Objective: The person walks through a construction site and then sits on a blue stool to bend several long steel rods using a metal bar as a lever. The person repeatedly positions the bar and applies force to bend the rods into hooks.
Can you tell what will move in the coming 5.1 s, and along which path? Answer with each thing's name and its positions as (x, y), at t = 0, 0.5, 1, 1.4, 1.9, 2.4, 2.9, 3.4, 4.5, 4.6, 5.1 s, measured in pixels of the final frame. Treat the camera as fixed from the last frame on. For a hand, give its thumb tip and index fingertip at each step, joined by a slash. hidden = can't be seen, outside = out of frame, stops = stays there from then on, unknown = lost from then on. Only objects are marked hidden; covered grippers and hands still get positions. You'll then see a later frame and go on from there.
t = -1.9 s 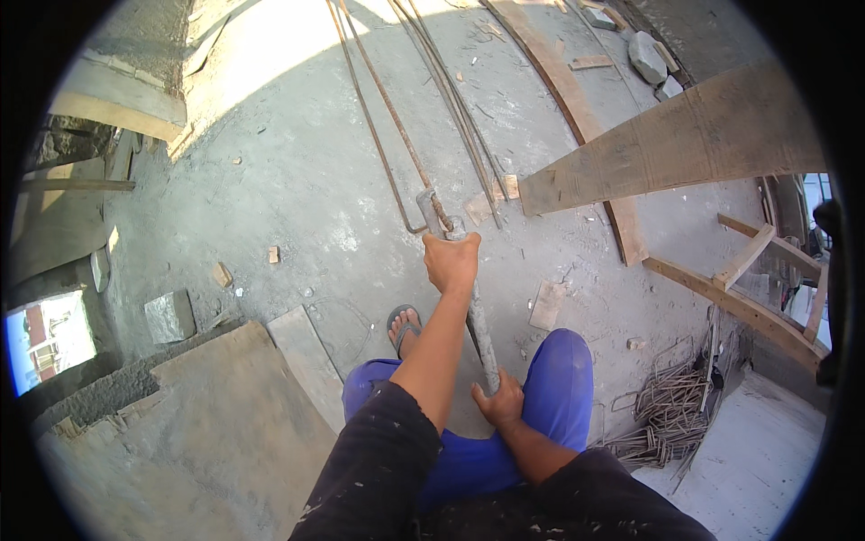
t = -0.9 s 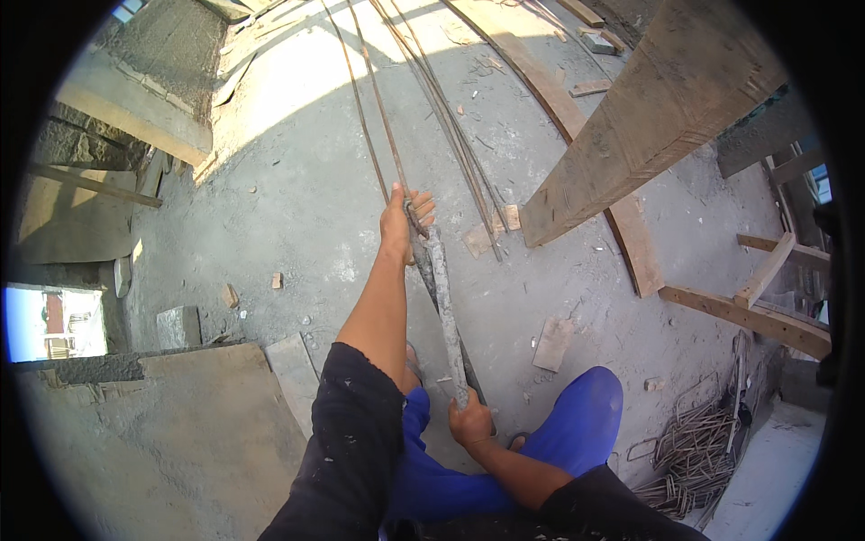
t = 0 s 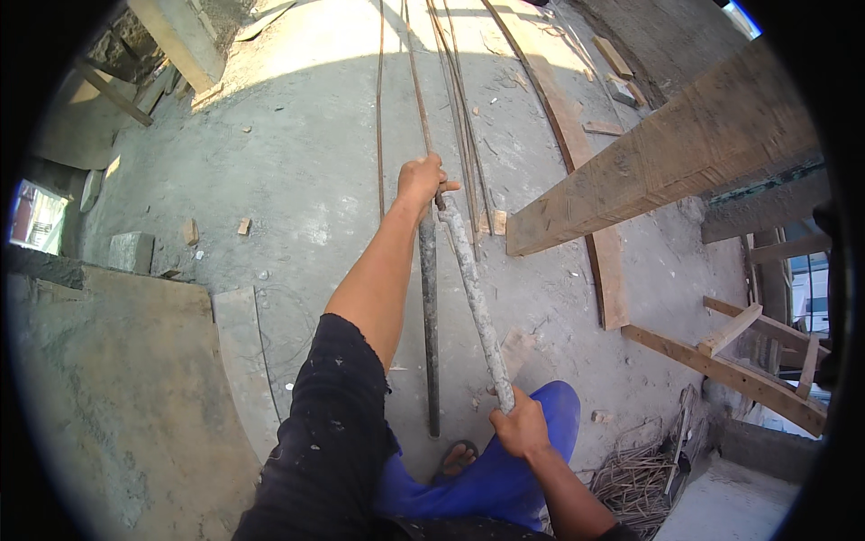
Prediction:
light grey metal bending bar: (476, 300) (476, 299) (455, 305) (457, 302) (475, 301) (452, 300) (366, 322) (444, 307) (444, 290) stops
dark metal bending bar: (430, 308) (438, 312) (424, 309) (420, 312) (430, 308) (432, 312) (391, 315) (428, 303) (433, 294) (428, 291) (438, 286)
long steel rod with hooked end: (418, 88) (425, 89) (406, 103) (406, 105) (416, 98) (417, 101) (364, 131) (419, 105) (418, 97) (407, 96) (432, 71)
left hand: (435, 159)/(444, 169) (450, 159)/(456, 171) (423, 160)/(427, 170) (416, 162)/(423, 170) (438, 161)/(444, 170) (439, 162)/(443, 171) (360, 174)/(367, 178) (439, 164)/(443, 179) (444, 161)/(443, 170) (435, 159)/(436, 170) (452, 161)/(455, 173)
right hand: (497, 411)/(500, 392) (479, 397)/(485, 388) (459, 393)/(470, 391) (468, 398)/(481, 395) (479, 391)/(491, 388) (448, 386)/(463, 388) (366, 401)/(380, 392) (429, 390)/(438, 396) (425, 360)/(445, 364) (422, 357)/(442, 363) (437, 364)/(448, 375)

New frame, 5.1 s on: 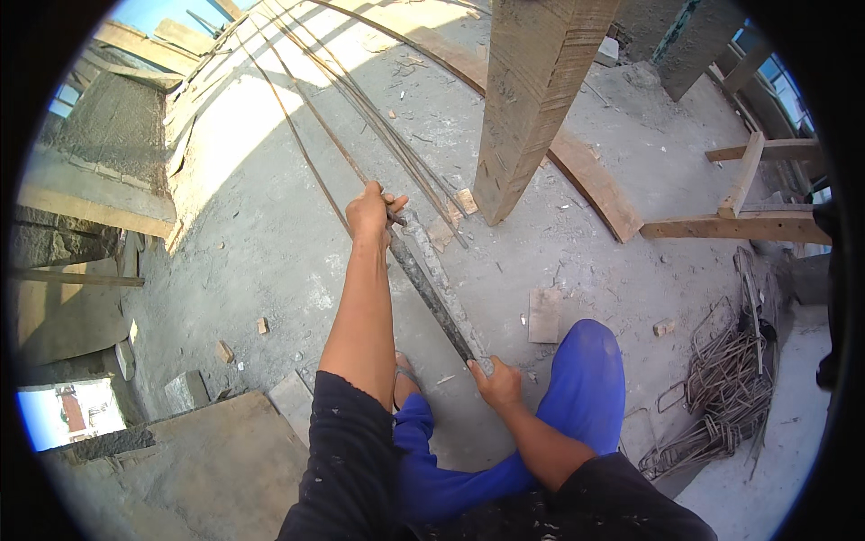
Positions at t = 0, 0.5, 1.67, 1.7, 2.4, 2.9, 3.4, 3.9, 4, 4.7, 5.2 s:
light grey metal bending bar: (446, 288) (514, 266) (512, 286) stops
dark metal bending bar: (428, 298) (436, 322) (509, 340) (508, 340) (430, 361) (402, 375) (430, 343) (372, 264) (376, 263) (444, 290) (452, 296)
long steel rod with hooked end: (318, 118) (317, 126) (320, 181) stops
long straight steel rod: (378, 133) (378, 133) (378, 133) (378, 133) (378, 133) (378, 133) (342, 124) (305, 94) (302, 86) (321, 90) (323, 97)
left hand: (376, 185)/(386, 193) (364, 192)/(372, 197) (334, 265)/(329, 264) (332, 267)/(328, 266) (325, 341)/(347, 331) (305, 364)/(334, 350) (319, 293)/(358, 280) (362, 228)/(369, 228) (372, 223)/(375, 222) (306, 169)/(389, 161) (375, 163)/(395, 163)
right hand: (471, 362)/(490, 365) (550, 328)/(565, 327) (527, 341)/(514, 335) (527, 340)/(514, 334) (468, 369)/(479, 363) (460, 243)/(472, 238) (411, 241)/(409, 256) (378, 275)/(370, 301) (397, 268)/(397, 283) (432, 318)/(456, 319) (438, 307)/(460, 315)

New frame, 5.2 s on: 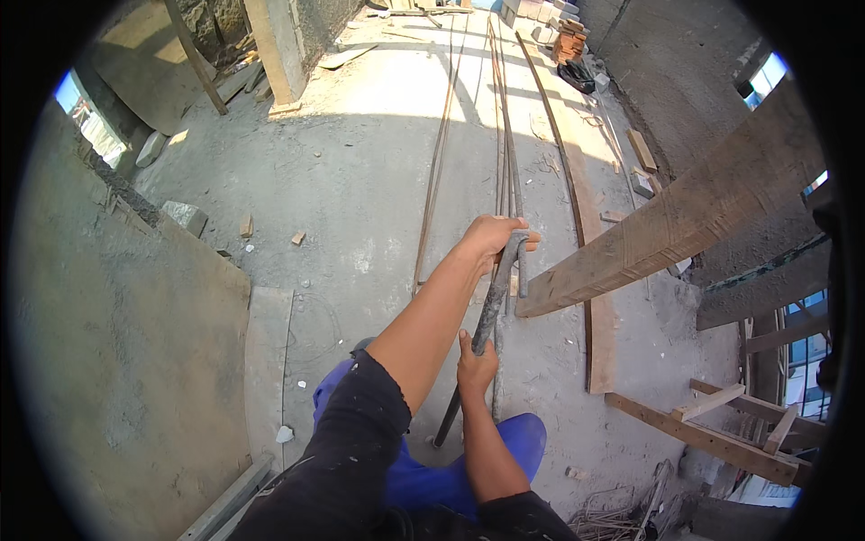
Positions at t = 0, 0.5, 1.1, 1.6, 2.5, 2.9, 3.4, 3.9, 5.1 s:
light grey metal bending bar: (499, 372) (499, 372) (499, 372) (499, 372) (499, 372) (500, 362) (503, 371) (520, 309) (521, 159)
dark metal bending bar: (484, 331) (475, 345) (437, 347) (428, 350) (443, 358) (455, 356) (457, 362) (465, 348) hidden
long straight steel rod: (500, 142) (503, 153) (481, 154) (470, 158) (471, 185) (485, 194) (495, 203) (497, 220) (500, 221)
left hand: (520, 220)/(523, 229) (505, 242)/(503, 248) (470, 236)/(471, 245) (450, 236)/(451, 245) (469, 246)/(471, 257) (488, 252)/(490, 263) (497, 255)/(501, 268) (500, 267)/(499, 285) (504, 276)/(502, 294)
right hand: (463, 333)/(469, 350) (456, 348)/(460, 365) (418, 352)/(424, 368) (413, 362)/(418, 369) (492, 420)/(495, 416) (489, 417)/(494, 419) (499, 404)/(508, 406) (525, 392)/(526, 404) (627, 280)/(628, 294)

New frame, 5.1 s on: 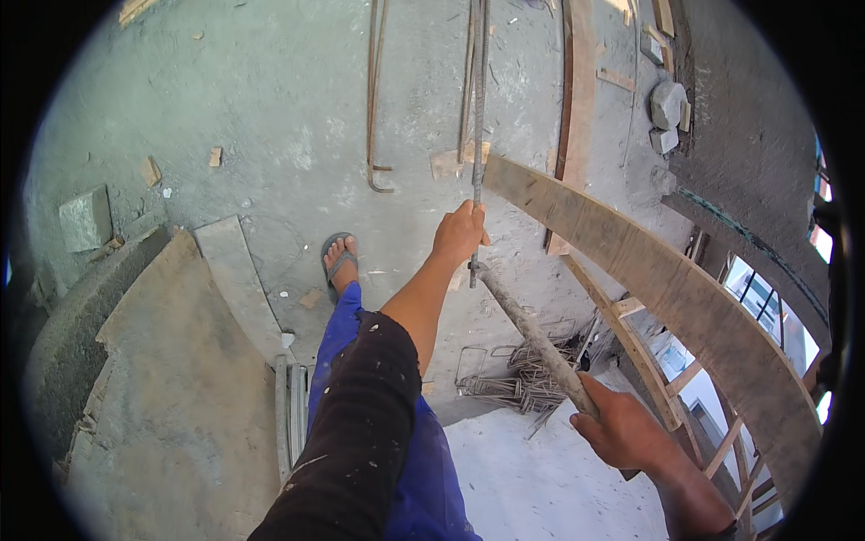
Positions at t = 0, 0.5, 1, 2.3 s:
light grey metal bending bar: (551, 357) (502, 360) (469, 353) (488, 308)
long straight steel rod: (480, 115) (478, 112) (468, 105) (505, 198)
left hand: (483, 208)/(479, 221) (482, 209)/(477, 223) (470, 207)/(470, 223) (509, 207)/(504, 207)
right hand: (578, 420)/(586, 381) (530, 448)/(549, 410) (496, 485)/(503, 469) (464, 418)/(472, 411)

